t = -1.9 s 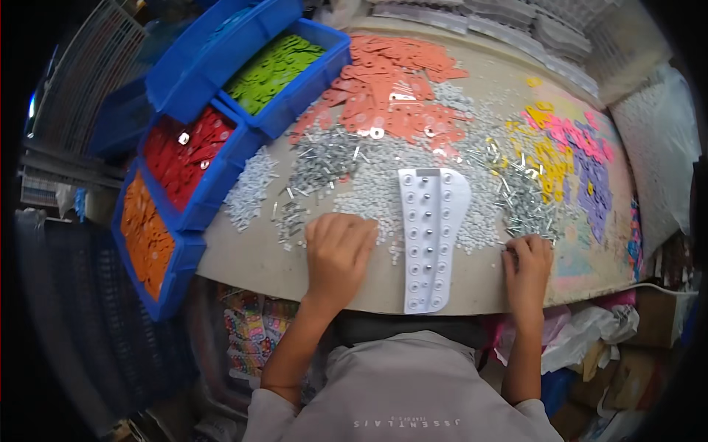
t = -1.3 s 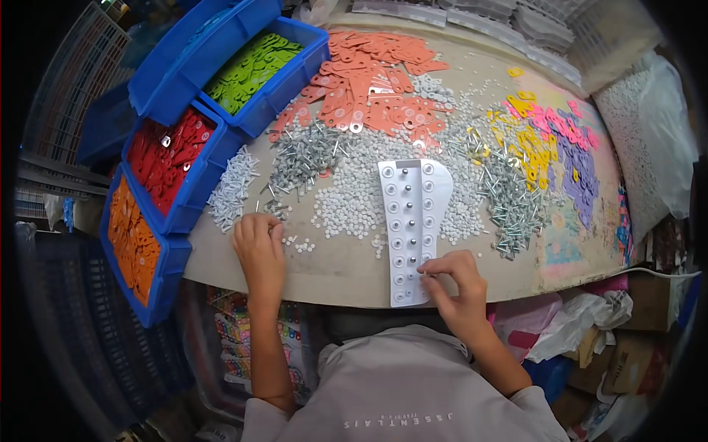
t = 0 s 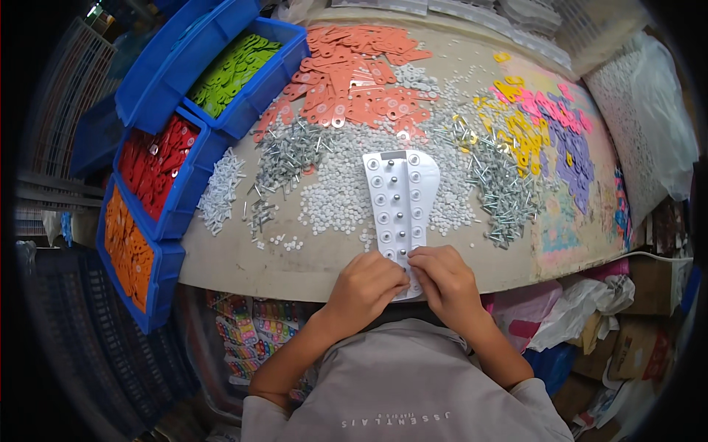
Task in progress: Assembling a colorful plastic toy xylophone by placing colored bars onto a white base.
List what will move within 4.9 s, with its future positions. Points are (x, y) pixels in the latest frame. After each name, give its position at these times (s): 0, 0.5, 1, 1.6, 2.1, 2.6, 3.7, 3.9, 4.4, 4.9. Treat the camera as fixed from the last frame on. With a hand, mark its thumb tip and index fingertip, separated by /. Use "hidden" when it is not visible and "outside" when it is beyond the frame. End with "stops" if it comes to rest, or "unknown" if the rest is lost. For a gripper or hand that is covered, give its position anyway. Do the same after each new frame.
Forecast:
left hand: (402, 288)/(401, 285) (395, 305)/(408, 289) (388, 231)/(386, 215) (407, 93)/(398, 89) (390, 110)/(379, 103) (409, 87)/(409, 86) (382, 171)/(381, 166) (382, 166)/(379, 162) (379, 127)/(372, 125) (409, 95)/(408, 92)
right hand: (418, 271)/(415, 261) (417, 275)/(415, 266) (451, 154)/(452, 147) (436, 95)/(446, 92) (434, 101)/(443, 97) (434, 103)/(439, 96) (422, 165)/(426, 160) (421, 166)/(423, 161) (433, 160)/(434, 155) (450, 97)/(454, 92)

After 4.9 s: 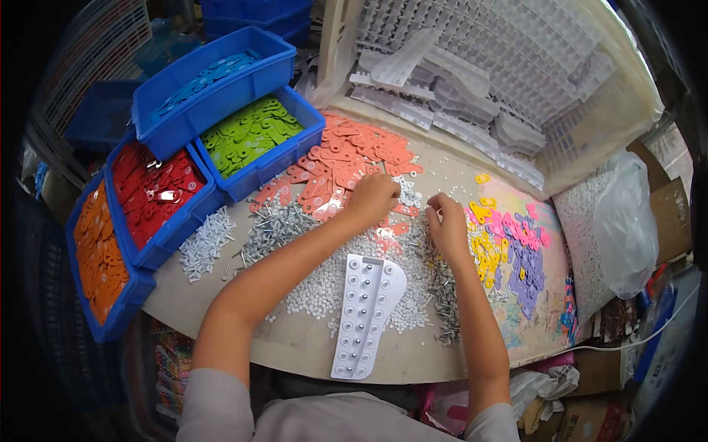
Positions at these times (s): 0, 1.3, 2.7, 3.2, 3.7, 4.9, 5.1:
left hand: (393, 201)/(393, 198) (357, 281)/(351, 278) (374, 240)/(377, 231) (351, 299)/(351, 294) (353, 300)/(349, 294) (405, 200)/(407, 200) (399, 222)/(399, 219)
right hand: (428, 211)/(432, 207) (387, 285)/(391, 280) (421, 196)/(422, 194) (399, 285)/(399, 279) (385, 301)/(385, 294) (418, 204)/(421, 205) (420, 206)/(423, 206)

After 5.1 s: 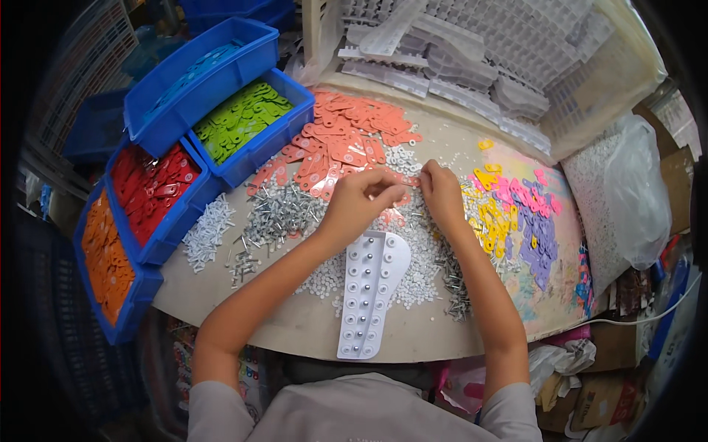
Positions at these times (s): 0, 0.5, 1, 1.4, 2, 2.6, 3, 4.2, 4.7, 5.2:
left hand: (400, 192)/(400, 190) (354, 290)/(354, 285) (358, 289)/(355, 285) (360, 278)/(357, 271) (415, 170)/(412, 167) (420, 168)/(414, 164) (363, 260)/(363, 257) (337, 308)/(339, 300) (356, 316)/(350, 302) (348, 335)/(345, 330)
right hand: (423, 175)/(427, 175) (412, 267)/(408, 262) (389, 292)/(388, 285) (401, 287)/(397, 280) (425, 306)/(420, 302) (395, 305)/(392, 300) (384, 303)/(386, 299) (421, 166)/(427, 163) (374, 297)/(375, 288) (388, 333)/(388, 327)

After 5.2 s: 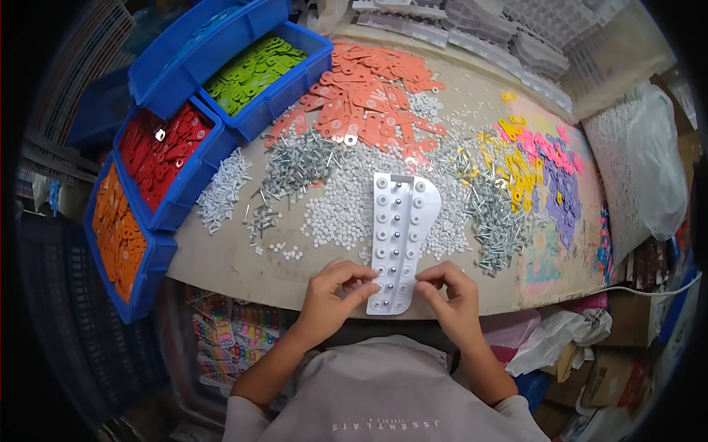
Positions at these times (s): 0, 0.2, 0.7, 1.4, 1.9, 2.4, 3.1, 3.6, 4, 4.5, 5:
left hand: (375, 291)/(372, 285) (378, 276)/(376, 270) (379, 278)/(379, 270) (360, 263)/(359, 253) (362, 263)/(361, 252) (371, 263)/(370, 247) (353, 275)/(353, 271) (375, 291)/(374, 288) (377, 288)/(377, 285) (375, 292)/(376, 286) (347, 259)/(348, 250)
right hand: (417, 288)/(417, 281) (412, 276)/(413, 270) (406, 277)/(409, 271) (445, 126)/(447, 125) (436, 117)/(436, 110) (440, 201)/(443, 195) (451, 268)/(454, 265) (437, 277)/(440, 272) (411, 290)/(414, 286) (415, 296)/(408, 284) (448, 178)/(448, 174)

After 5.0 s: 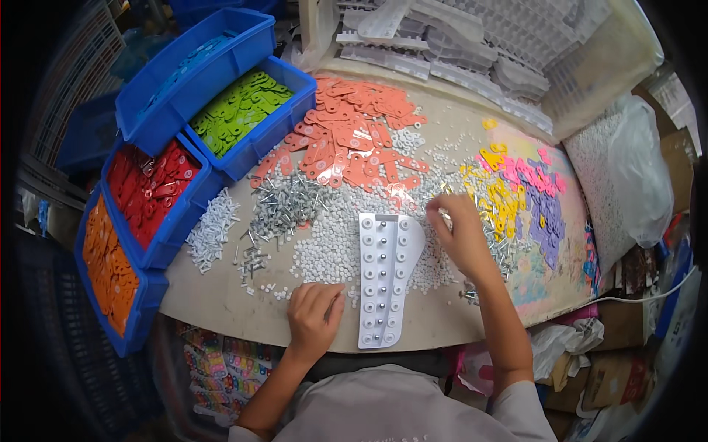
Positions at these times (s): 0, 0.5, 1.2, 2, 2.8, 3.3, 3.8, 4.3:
left hand: (337, 296)/(338, 288) (344, 295)/(342, 287) (336, 293)/(336, 283) (361, 339)/(355, 338) (366, 341)/(364, 333) (371, 335)/(366, 331) (373, 334)/(369, 326) (391, 334)/(383, 323)
right hand: (433, 214)/(433, 209) (412, 142)/(414, 143) (426, 177)/(424, 177) (436, 316)/(434, 308) (397, 340)/(395, 334) (396, 339)/(390, 330) (398, 331)/(399, 327) (412, 259)/(406, 255)

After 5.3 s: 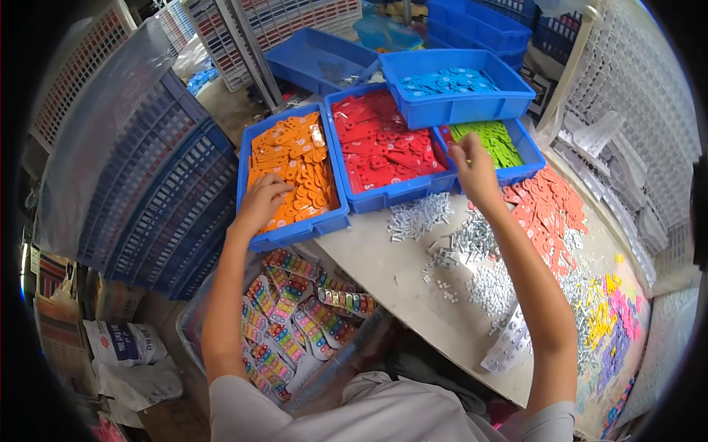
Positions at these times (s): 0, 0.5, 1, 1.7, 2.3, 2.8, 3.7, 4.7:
red xylophone bar: hidden (548, 285) (537, 296) stops
orange xylophone bar: hidden (272, 183) (497, 250) (541, 289) stops
green xylophone bar: hidden hidden hidden hidden hidden hidden (542, 173) (544, 323)
left hand: (282, 199)/(287, 190) (278, 189)/(272, 187) (479, 245)/(480, 239) (527, 286)/(527, 277) (441, 63)/(437, 48) (434, 108)/(432, 110) (422, 98)/(419, 97) (515, 277)/(518, 279)
right hand: (446, 148)/(453, 151) (554, 294)/(558, 293) (538, 303)/(541, 301) (529, 297)/(560, 278) (533, 295)/(553, 275) (498, 172)/(502, 168) (542, 177)/(547, 179) (547, 331)/(550, 327)

